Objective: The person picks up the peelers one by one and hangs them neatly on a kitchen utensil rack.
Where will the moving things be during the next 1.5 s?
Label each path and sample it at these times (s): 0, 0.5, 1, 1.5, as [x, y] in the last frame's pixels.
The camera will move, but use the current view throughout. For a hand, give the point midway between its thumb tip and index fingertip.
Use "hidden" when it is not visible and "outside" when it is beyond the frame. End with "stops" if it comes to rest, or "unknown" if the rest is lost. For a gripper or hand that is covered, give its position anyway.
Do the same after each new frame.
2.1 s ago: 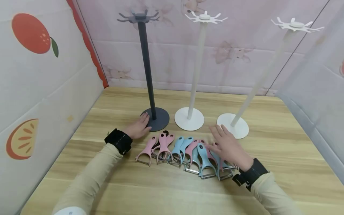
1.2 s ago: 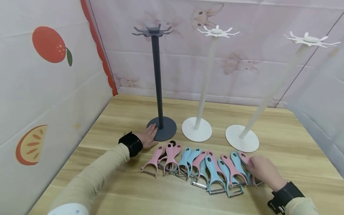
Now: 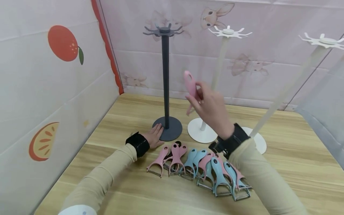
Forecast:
pink peeler: [191, 90] [162, 54] [159, 51] [159, 51]
right hand: [187, 91] [160, 56] [155, 52] [159, 55]

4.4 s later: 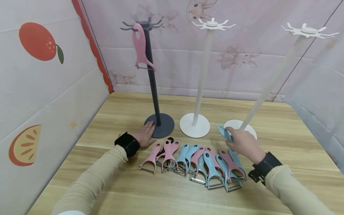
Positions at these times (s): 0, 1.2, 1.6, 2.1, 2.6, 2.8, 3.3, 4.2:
blue peeler: [229, 137] [159, 54] [150, 47] stops
right hand: [223, 135] [155, 52] [147, 43] [152, 52] [170, 86] [180, 101] [212, 135] [231, 162]

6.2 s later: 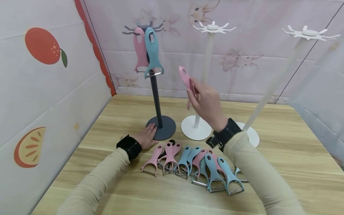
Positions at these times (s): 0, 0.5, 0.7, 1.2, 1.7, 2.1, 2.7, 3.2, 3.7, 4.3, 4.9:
pink peeler: [189, 85] [174, 51] [170, 46] [161, 47] [163, 49] stops
blue peeler: [238, 172] [238, 172] [238, 172] [238, 172] [238, 172] [238, 172] [238, 172] [238, 172] [241, 165] [238, 158] [209, 120]
right hand: [186, 85] [172, 58] [167, 53] [159, 54] [164, 65] [174, 84] [201, 114] [226, 142] [233, 160] [233, 158] [204, 120]

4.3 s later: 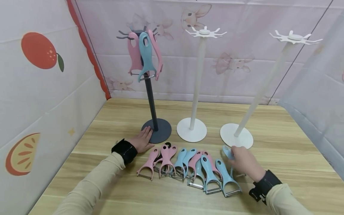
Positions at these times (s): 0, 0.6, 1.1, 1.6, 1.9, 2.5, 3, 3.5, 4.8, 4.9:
blue peeler: [231, 158] [202, 121] [179, 80] [167, 53] [163, 48] [159, 56] [161, 60] stops
blue peeler: [225, 176] [225, 176] [225, 176] [225, 176] [225, 176] [225, 176] [225, 176] [225, 176] [230, 179] [232, 180]
right hand: [228, 159] [199, 121] [178, 81] [165, 55] [161, 49] [156, 56] [166, 85] [183, 116] [223, 176] [225, 175]

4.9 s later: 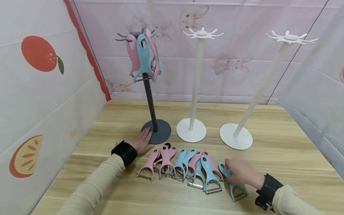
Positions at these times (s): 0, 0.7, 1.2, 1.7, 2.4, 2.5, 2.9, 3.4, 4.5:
blue peeler: [231, 179] [208, 134] [180, 92] [169, 56] [150, 44] [148, 42] hidden hidden hidden
right hand: [224, 175] [203, 132] [177, 89] [166, 55] [149, 44] [149, 46] [156, 63] [170, 94] [194, 138]

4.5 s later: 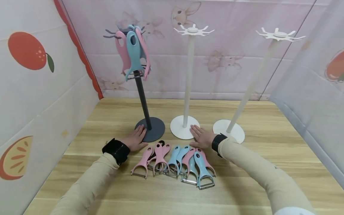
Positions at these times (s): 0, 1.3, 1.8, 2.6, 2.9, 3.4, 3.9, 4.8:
pink peeler: [144, 161] [145, 160] [154, 144] [185, 74] [195, 59] [201, 51] [200, 51] [201, 54]
left hand: [144, 136] [143, 164] [154, 141] [183, 75] [192, 61] [197, 52] [195, 53] [173, 115]

